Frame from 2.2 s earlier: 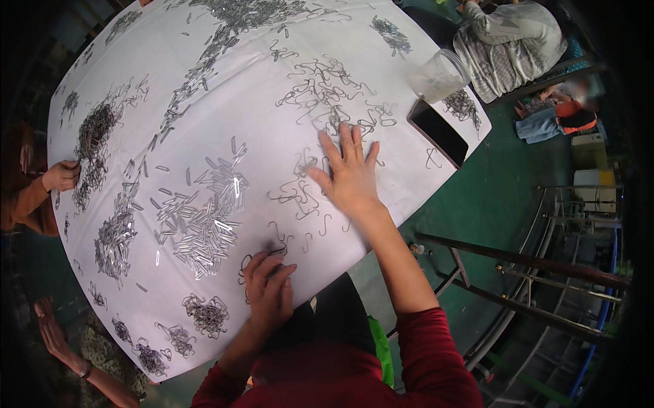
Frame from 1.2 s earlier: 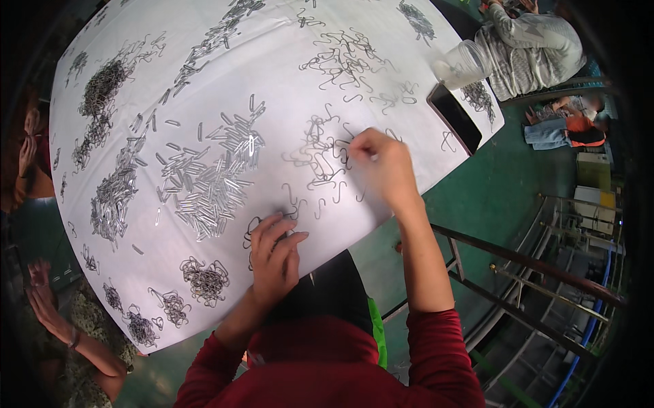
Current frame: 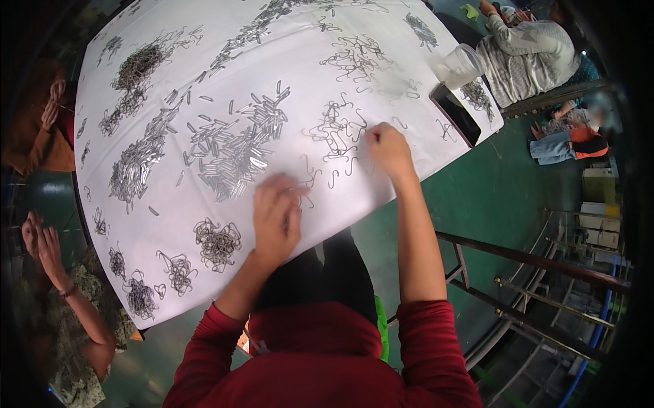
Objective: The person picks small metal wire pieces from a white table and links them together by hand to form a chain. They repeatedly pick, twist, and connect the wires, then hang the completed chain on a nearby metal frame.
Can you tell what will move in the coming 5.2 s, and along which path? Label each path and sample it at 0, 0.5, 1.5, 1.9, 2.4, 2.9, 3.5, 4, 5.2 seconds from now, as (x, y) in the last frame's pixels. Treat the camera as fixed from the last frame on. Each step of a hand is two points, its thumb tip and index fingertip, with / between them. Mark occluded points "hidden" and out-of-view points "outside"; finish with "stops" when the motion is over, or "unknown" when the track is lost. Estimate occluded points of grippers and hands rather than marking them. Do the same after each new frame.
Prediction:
chain of metal hooks and links: (366, 133) (309, 162) (339, 158) (336, 160) (331, 163) (363, 164) (404, 165) (420, 188) (434, 263)
left hand: (291, 204)/(304, 192) (222, 194)/(225, 179) (386, 372)/(396, 352) (257, 147)/(257, 143) (283, 151)/(280, 147) (294, 151)/(285, 145) (390, 160)/(394, 150) (410, 181)/(412, 174) (420, 260)/(428, 246)
right hand: (369, 134)/(371, 135) (322, 159)/(316, 158) (346, 157)/(341, 153) (342, 161)/(340, 155) (336, 163)/(333, 160) (329, 167)/(326, 158) (410, 184)/(413, 179) (426, 209)/(428, 206) (449, 272)/(449, 260)

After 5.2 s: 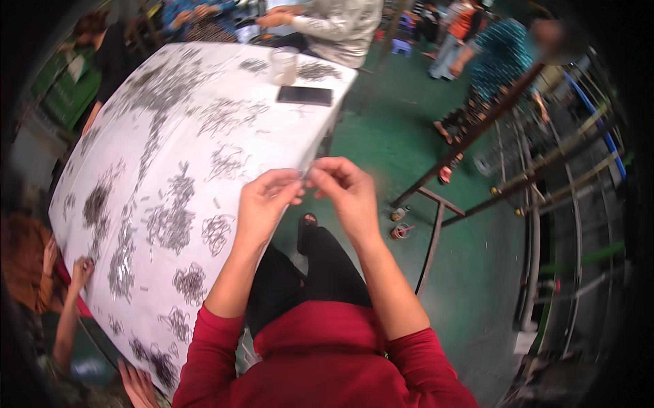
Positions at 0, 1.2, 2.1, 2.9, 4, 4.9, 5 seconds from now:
chain of metal hooks and links: (306, 177) (264, 185) (221, 180) (183, 181) (212, 189) (222, 174) (221, 175)
left hand: (296, 185)/(298, 174) (248, 200)/(249, 197) (214, 179)/(215, 179) (182, 184)/(180, 180) (209, 196)/(206, 192) (177, 203)/(175, 204) (182, 202)/(178, 204)
right hand: (314, 171)/(312, 166) (266, 177)/(264, 177) (227, 183)/(227, 177) (233, 179)/(230, 173) (221, 184)/(221, 181) (224, 173)/(228, 170) (223, 174)/(227, 169)

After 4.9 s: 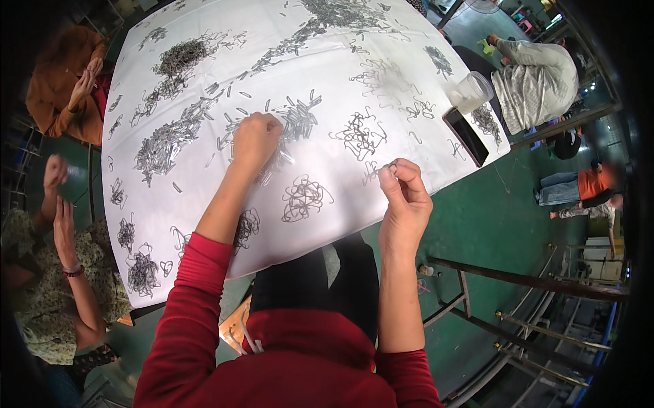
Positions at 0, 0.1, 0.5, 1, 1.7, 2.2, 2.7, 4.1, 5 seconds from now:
chain of metal hooks and links: (376, 170) (373, 170) (370, 174) (362, 180) (359, 183) (364, 177) (368, 171) (356, 154) (369, 249)
oval metal link: hidden hidden (284, 117) (339, 141) (369, 167) (373, 165) (371, 162) hidden hidden
left hand: (280, 128)/(276, 126) (284, 129)/(278, 127) (287, 126)/(283, 125) (335, 151)/(333, 146) (362, 169)/(361, 166) (365, 168)/(366, 160) (366, 164)/(366, 160) (352, 145)/(352, 138) (367, 251)/(370, 246)
right hand: (379, 173)/(385, 172) (377, 171)/(384, 170) (373, 174)/(379, 173) (361, 177)/(369, 174) (358, 181)/(365, 180) (362, 179)/(363, 177) (363, 173)/(366, 171) (359, 169)/(365, 159) (389, 198)/(391, 195)

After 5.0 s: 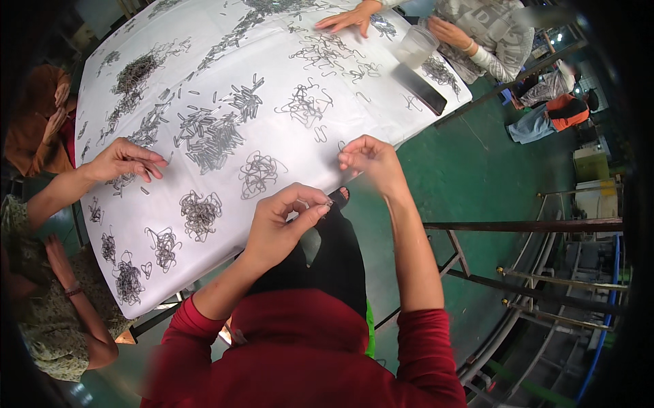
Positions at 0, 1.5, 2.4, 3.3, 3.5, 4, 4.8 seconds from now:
chain of metal hooks and links: (323, 205) (345, 211) (331, 203) (338, 198) (335, 197) (342, 227) (334, 236)
wire S-hook: (341, 148) (362, 211) (333, 202) hidden hidden hidden hidden
oval metal link: hidden (251, 94) (330, 195) (337, 195) (335, 194) hidden hidden
left hand: (322, 208)/(323, 201) (255, 103)/(250, 102) (320, 199)/(321, 193) (331, 200)/(334, 192) (328, 201)/(332, 192) (330, 232)/(337, 224) (326, 239)/(334, 231)
right hand: (342, 156)/(345, 153) (349, 215)/(357, 211) (327, 207)/(334, 205) (328, 208)/(337, 205) (325, 210)/(334, 208) (347, 188)/(348, 178) (325, 143)/(329, 143)

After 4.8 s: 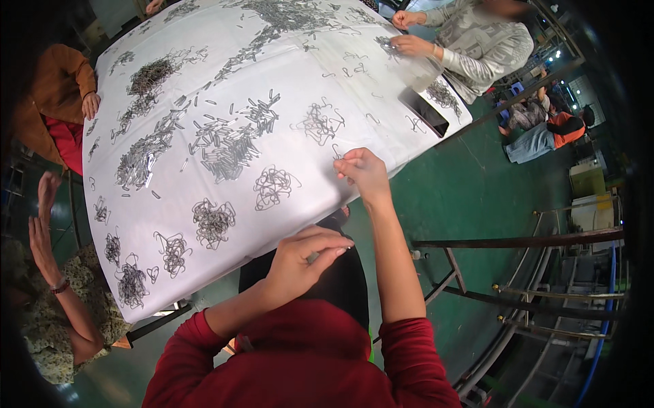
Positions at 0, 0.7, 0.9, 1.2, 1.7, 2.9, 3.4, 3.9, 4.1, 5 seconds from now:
chain of metal hooks and links: (347, 248) (343, 240) (342, 236) (343, 234) (343, 231) (337, 253) (339, 243) (338, 234) (342, 238) (345, 254)
wire S-hook: (336, 152) (357, 238) (350, 234) (347, 231) (345, 231) (351, 252) (349, 243) (341, 233) hidden hidden
oval metal link: hidden hidden hidden hidden hidden hidden (258, 122) (337, 228) (346, 236) hidden
left hand: (339, 250)/(347, 242) (334, 242)/(337, 226) (334, 239)/(334, 222) (335, 238)/(333, 217) (341, 234)/(347, 219) (294, 159)/(298, 153) (257, 131)/(255, 129) (330, 230)/(332, 226) (340, 238)/(344, 235) (340, 260)/(344, 252)
right hand: (337, 161)/(340, 160) (355, 241)/(357, 242) (353, 234)/(354, 236) (355, 228)/(353, 230) (349, 228)/(356, 230) (339, 259)/(339, 248) (342, 248)/(341, 239) (338, 241)/(342, 235) (335, 241)/(339, 236) (350, 128)/(351, 127)

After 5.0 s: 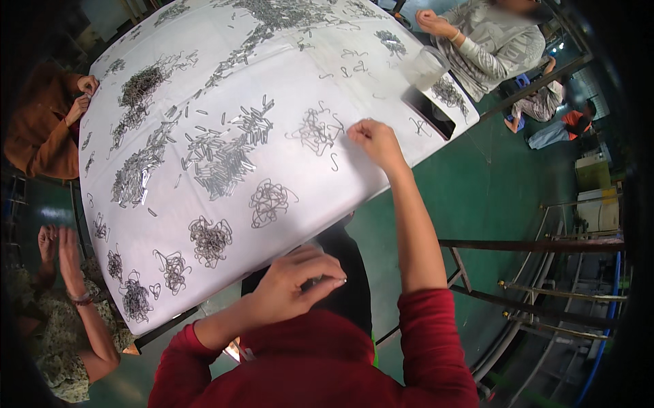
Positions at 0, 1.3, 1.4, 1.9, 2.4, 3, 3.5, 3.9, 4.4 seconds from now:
chain of metal hooks and links: (342, 279) (351, 276) (350, 274) (351, 264) (348, 256) (344, 253) (344, 259) (342, 262) (356, 281)
wire S-hook: hidden (376, 229) (372, 257) (363, 259) (368, 256) (359, 253) hidden hidden hidden
oval metal link: hidden hidden hidden hidden (262, 133) (298, 144) (352, 254) (348, 254) hidden
left hand: (337, 285)/(341, 278) (340, 280)/(346, 275) (339, 278)/(345, 273) (342, 268)/(350, 252) (262, 138)/(261, 133) (297, 149)/(297, 141) (342, 258)/(342, 255) (341, 261)/(345, 255) (346, 281)/(352, 277)
right hand: (349, 134)/(351, 132) (380, 233)/(376, 227) (378, 262)/(374, 259) (359, 264)/(363, 262) (358, 261)/(365, 257) (353, 257)/(357, 252) (342, 258)/(346, 252) (334, 268)/(341, 255) (348, 137)/(347, 135)

